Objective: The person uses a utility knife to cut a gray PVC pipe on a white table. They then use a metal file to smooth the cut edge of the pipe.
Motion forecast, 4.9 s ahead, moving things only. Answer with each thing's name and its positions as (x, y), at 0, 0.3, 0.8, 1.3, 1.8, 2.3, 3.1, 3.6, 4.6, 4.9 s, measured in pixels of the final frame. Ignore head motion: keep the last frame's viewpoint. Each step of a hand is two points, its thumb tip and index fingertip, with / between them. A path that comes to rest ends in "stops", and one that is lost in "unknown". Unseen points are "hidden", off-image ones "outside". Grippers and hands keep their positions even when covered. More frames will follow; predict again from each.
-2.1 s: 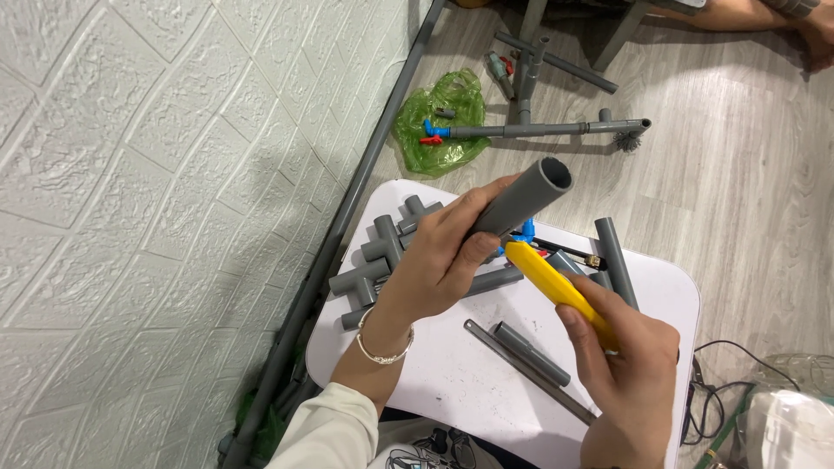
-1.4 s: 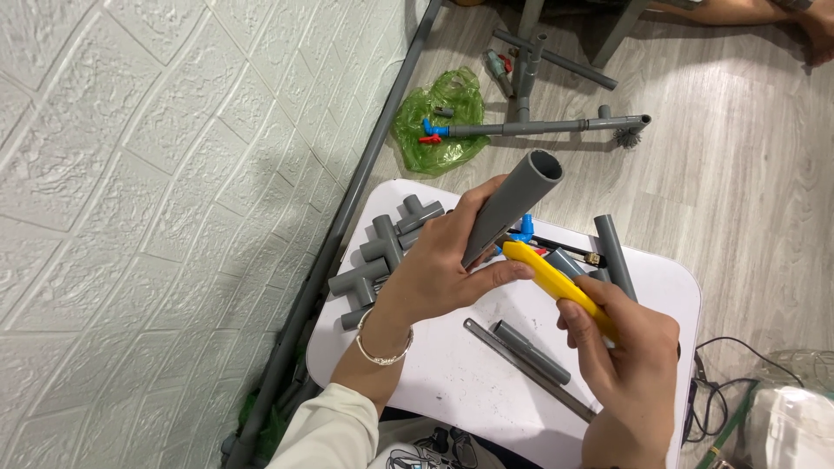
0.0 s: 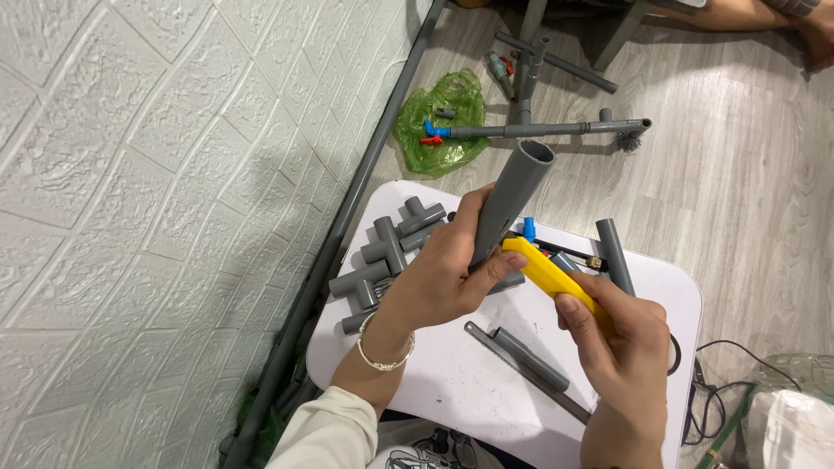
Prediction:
gray PVC pipe with slits: (503, 208) (511, 217) (516, 252) (511, 249) (517, 218) (538, 197) stops
yellow utility knife: (554, 280) (577, 299) (583, 338) (569, 335) (579, 285) (558, 257) (550, 255) stops
left hand: (523, 260)/(504, 191) (530, 268)/(526, 201) (489, 261)/(551, 220) (493, 251)/(549, 219) (504, 219)/(528, 170) (519, 221)/(539, 182) (518, 223)/(537, 184) (519, 225)/(534, 182) (517, 225)/(534, 208) (518, 225)/(534, 211)
right hand: (559, 298)/(558, 281) (566, 316)/(591, 283) (573, 373)/(591, 347) (543, 370)/(567, 343) (566, 302)/(584, 264) (568, 270)/(551, 259) (561, 267)/(549, 256) stops

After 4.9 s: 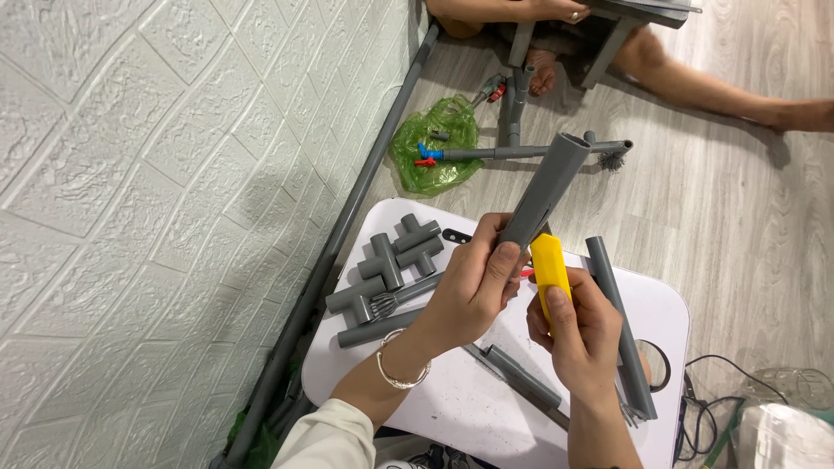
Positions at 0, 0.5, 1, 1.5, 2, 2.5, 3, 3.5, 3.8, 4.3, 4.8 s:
gray PVC pipe with slits: (532, 214) (533, 213) (532, 216) (524, 220) (511, 232) (523, 245) (514, 239) (528, 237) (538, 240) stops
yellow utility knife: (551, 275) (551, 276) (552, 277) (557, 276) (629, 298) (620, 287) (534, 322) (542, 326) stops
flat metal file blade: (521, 390) (521, 390) (521, 390) (521, 390) (521, 390) (521, 390) (521, 390) (562, 397) (548, 406) (534, 404) (532, 422)
left hand: (515, 246)/(530, 232) (513, 243)/(531, 230) (517, 246)/(532, 230) (526, 255)/(544, 229) (484, 228)/(525, 215) (493, 239)/(537, 231) (493, 240)/(547, 227) (512, 245)/(555, 223) (516, 247)/(563, 232) (514, 245)/(562, 227) (519, 255)/(556, 233)
right hand: (550, 288)/(539, 274) (551, 290)/(539, 274) (549, 290)/(539, 275) (551, 294)/(540, 280) (616, 307)/(612, 290) (617, 309)/(621, 286) (524, 345)/(526, 333) (524, 405)/(527, 379) (516, 409)/(522, 392) (552, 378)/(572, 340) (509, 418)/(524, 395)

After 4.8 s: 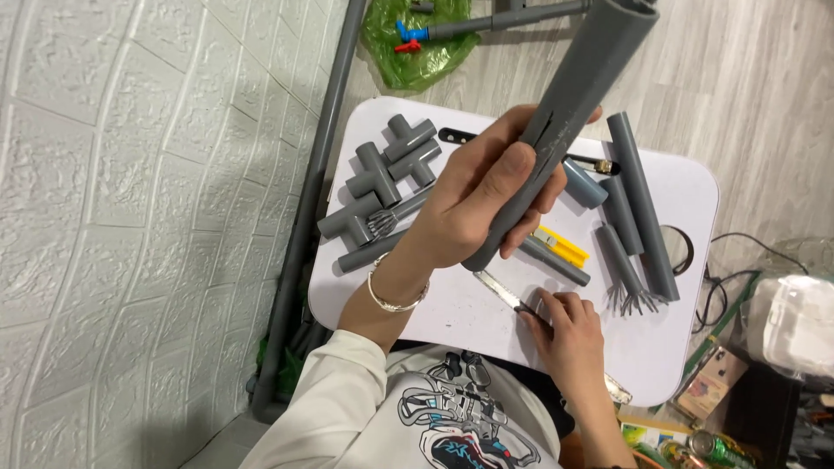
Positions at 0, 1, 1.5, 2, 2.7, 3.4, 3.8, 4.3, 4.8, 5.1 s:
gray PVC pipe with slits: (553, 133) (553, 137) (529, 134) (516, 119) (531, 93) (497, 97) (489, 99) (522, 139) (527, 147) (526, 137)
flat metal file blade: (547, 330) (603, 301) (667, 260) (653, 241) (670, 254) (720, 229) (729, 231) (742, 245) (688, 235) (681, 225)
left hand: (526, 159)/(580, 117) (531, 147)/(589, 115) (511, 142)/(562, 101) (496, 143)/(530, 98) (552, 165)/(528, 54) (513, 151)/(506, 75) (507, 160)/(501, 82) (537, 205)/(524, 124) (531, 205)/(522, 118) (523, 201)/(521, 108)
right hand: (524, 317)/(539, 294) (580, 289)/(582, 257) (612, 232)/(635, 195) (599, 223)/(615, 183) (605, 220)/(617, 181) (594, 204)/(598, 157) (593, 200)/(602, 153) (593, 217)/(598, 181) (605, 223)/(594, 187) (597, 208)/(594, 180)

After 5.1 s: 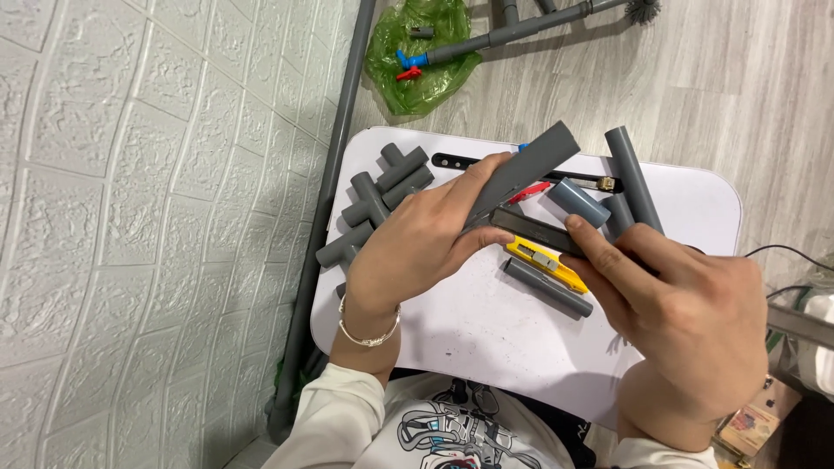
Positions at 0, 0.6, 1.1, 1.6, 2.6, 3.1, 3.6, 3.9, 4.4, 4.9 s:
gray PVC pipe with slits: (508, 180) (484, 143) (462, 153) (472, 173) (482, 158) (448, 210) (443, 219) (435, 225) stops
flat metal file blade: (658, 276) (630, 286) (546, 289) (516, 283) (510, 281) (483, 305) (477, 307) (475, 313) (471, 318) (470, 320)
left hand: (509, 240)/(501, 153) (495, 213)/(470, 117) (490, 215)/(469, 126) (510, 260)/(490, 157) (513, 224)/(492, 170) (444, 232)/(453, 190) (434, 245)/(461, 215) (426, 248)/(452, 208) (420, 250)/(453, 217) (420, 251)/(455, 219)
right hand: (587, 246)/(582, 218) (555, 234)/(565, 209) (518, 265)/(536, 208) (515, 270)/(538, 235) (501, 259)/(536, 224) (485, 279)/(492, 237) (482, 286)/(492, 246) (481, 294)/(481, 254) (474, 301)/(474, 259) (474, 303)/(475, 265)

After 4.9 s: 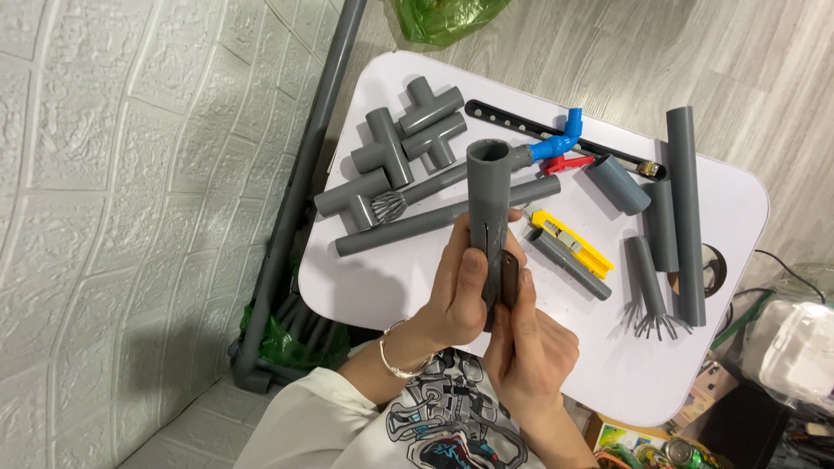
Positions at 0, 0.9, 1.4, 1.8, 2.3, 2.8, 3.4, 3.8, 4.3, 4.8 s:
gray PVC pipe with slits: (489, 224) (487, 235) (485, 240) (489, 237) (481, 234) (477, 236) (487, 235) (500, 233) (516, 240) (524, 241)
flat metal file blade: (506, 328) (502, 329) (501, 333) (503, 333) (502, 334) (519, 345) (511, 336) (520, 325) (535, 326) (533, 319)
left hand: (478, 255)/(514, 214) (475, 262)/(514, 224) (474, 261)/(510, 227) (477, 260)/(513, 227) (469, 259)/(504, 218) (460, 250)/(509, 218) (478, 260)/(503, 218) (514, 282)/(502, 212) stops
right hand: (507, 305)/(526, 271) (507, 312)/(522, 275) (506, 316)/(522, 280) (509, 315)/(524, 279) (505, 316)/(521, 277) (515, 326)/(531, 286) (510, 315)/(519, 278) (514, 314)/(526, 273) (523, 316)/(513, 284) (519, 314)/(510, 296)

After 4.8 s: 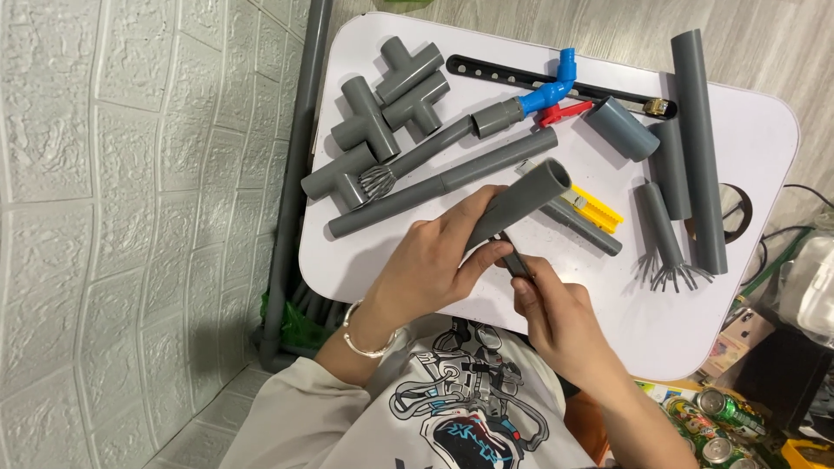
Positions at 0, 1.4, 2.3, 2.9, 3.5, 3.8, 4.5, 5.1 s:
gray PVC pipe with slits: (511, 208) (495, 210) (500, 221) (501, 225) (504, 213) (496, 208) (495, 209) (496, 221)
flat metal file blade: (532, 289) (527, 270) (531, 268) (531, 270) (536, 264) (544, 269) stops
left hand: (507, 249)/(496, 186) (493, 240)/(495, 194) (498, 248)/(504, 205) (494, 257)/(505, 212) (504, 248)/(510, 199) (490, 253)/(493, 212) (478, 253)/(450, 232) (475, 260)/(448, 234)
right hand: (517, 285)/(507, 267) (510, 267)/(503, 275) (509, 266)/(506, 281) (508, 269)/(509, 287) (515, 260)/(509, 270) (568, 299)/(560, 322) (556, 301)/(562, 334) (564, 303)/(577, 332)

